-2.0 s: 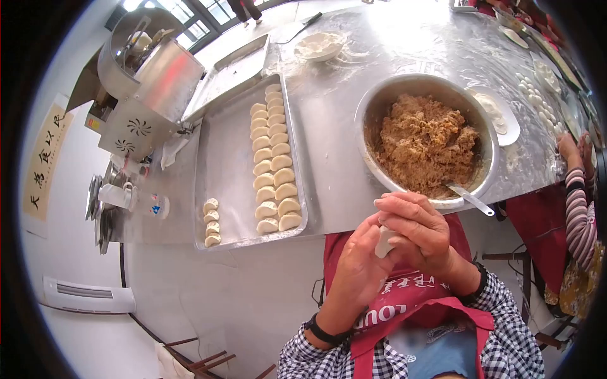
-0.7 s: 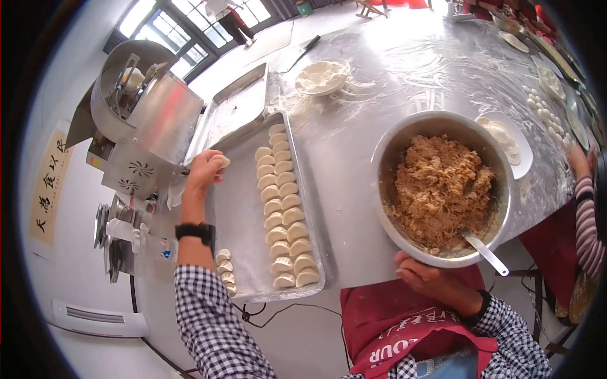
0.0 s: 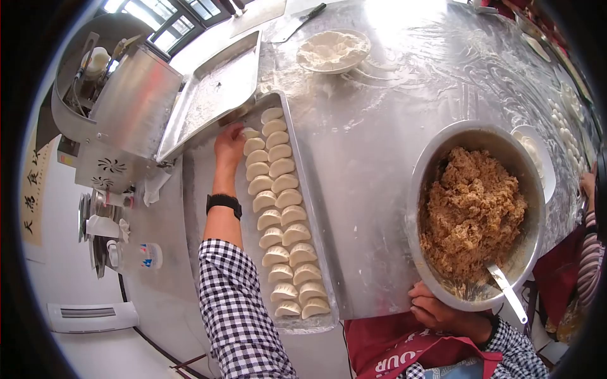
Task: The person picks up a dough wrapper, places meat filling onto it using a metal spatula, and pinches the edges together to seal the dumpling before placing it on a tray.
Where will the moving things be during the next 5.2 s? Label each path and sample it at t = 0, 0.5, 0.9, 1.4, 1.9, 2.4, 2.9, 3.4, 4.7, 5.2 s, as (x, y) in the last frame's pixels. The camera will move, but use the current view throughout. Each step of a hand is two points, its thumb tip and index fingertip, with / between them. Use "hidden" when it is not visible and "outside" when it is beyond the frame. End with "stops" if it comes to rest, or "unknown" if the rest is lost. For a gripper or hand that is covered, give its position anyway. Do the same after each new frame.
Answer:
round dough wrapper: (529, 150) (529, 150) (529, 150) (529, 150) (529, 150) (526, 152) (528, 151) (533, 154) (462, 309) (441, 324)
left hand: (240, 137)/(240, 128) (241, 138)/(243, 129) (240, 137)/(239, 127) (216, 178)/(220, 165) (333, 359)/(342, 338) (375, 354)/(377, 340) (389, 350)/(391, 338) (398, 348)/(401, 336) (456, 319)/(462, 292) (448, 325)/(445, 308)
right hand: (416, 309)/(417, 301) (418, 307)/(418, 300) (419, 308)/(419, 302) (438, 333)/(437, 331) (558, 207)/(553, 205) (532, 140)/(527, 142) (536, 141)/(533, 140) (538, 147)/(536, 142) (537, 289)/(543, 281) (515, 297)/(520, 295)

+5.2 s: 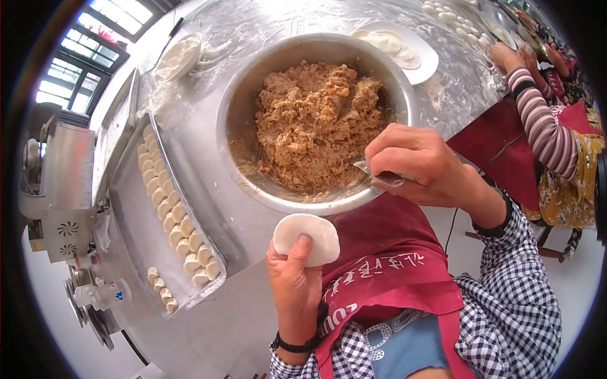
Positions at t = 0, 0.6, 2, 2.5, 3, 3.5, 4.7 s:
metal spatula: (377, 173) (353, 153) (332, 215) (337, 244) (329, 243) (326, 247) (358, 181)
dollop of meat filling: hidden hidden (296, 229) (293, 233) (291, 238) (298, 238) (307, 235)
left hand: (302, 237)/(295, 220) (299, 244)/(293, 226) (273, 234)/(293, 214) (271, 236)/(289, 214) (267, 239)/(286, 218) (269, 238)/(289, 219) (280, 230)/(294, 214)
right hand: (384, 176)/(382, 169) (366, 158)/(361, 151) (383, 199)/(373, 199) (382, 260)/(373, 253) (370, 264)/(362, 258) (371, 265)/(365, 258) (384, 179)/(375, 172)

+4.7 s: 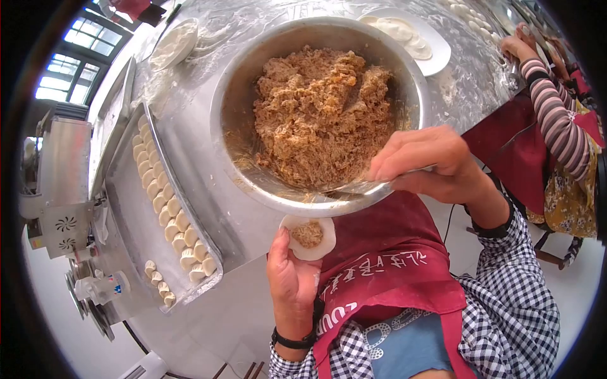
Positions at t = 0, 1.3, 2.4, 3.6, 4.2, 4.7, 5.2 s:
round dough wrapper: (308, 235) (315, 237) (302, 245) (331, 271) (325, 283) (320, 280) (314, 283)
metal spatula: (365, 184) (353, 228) (389, 160) (398, 170) stops
dollop of meat filling: (307, 234) (314, 240) (302, 244) (330, 269) (326, 274) (322, 278) (321, 281)
left hand: (278, 229)/(293, 211) (285, 232)/(304, 211) (273, 241)/(289, 219) (351, 288)/(332, 234) (342, 279)/(322, 238) (331, 285)/(319, 248) (336, 282)/(326, 255)
right hand: (394, 183)/(385, 175) (400, 236)/(396, 229) (418, 171)/(418, 164) (344, 276)/(348, 268) (336, 271)/(336, 265) (337, 285)/(339, 276) (330, 278)/(335, 270)

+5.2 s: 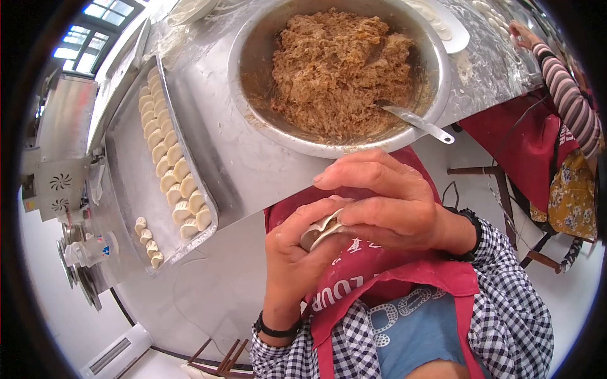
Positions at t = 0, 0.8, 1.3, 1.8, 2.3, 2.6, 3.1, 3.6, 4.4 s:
round dough wrapper: (323, 230) (328, 233) (322, 231) (332, 215) (341, 213) (337, 215) (333, 208) (332, 211) (340, 215)
dollop of meat filling: (332, 228) (332, 233) (337, 222) (343, 208) hidden hidden hidden hidden hidden
left hand: (346, 236)/(338, 202) (342, 247)/(334, 216) (334, 245)/(324, 222) (356, 226)/(331, 199) (360, 213)/(337, 189) (353, 213)/(337, 188) (353, 212)/(331, 180) (348, 217)/(325, 184) (360, 219)/(329, 186)
right hand: (343, 223)/(352, 211) (401, 229)/(414, 217) (373, 226)/(382, 213) (351, 216)/(365, 191) (361, 209)/(379, 190) (357, 210)/(372, 188) (355, 198)/(363, 180) (345, 210)/(361, 181) (353, 211)/(364, 192)

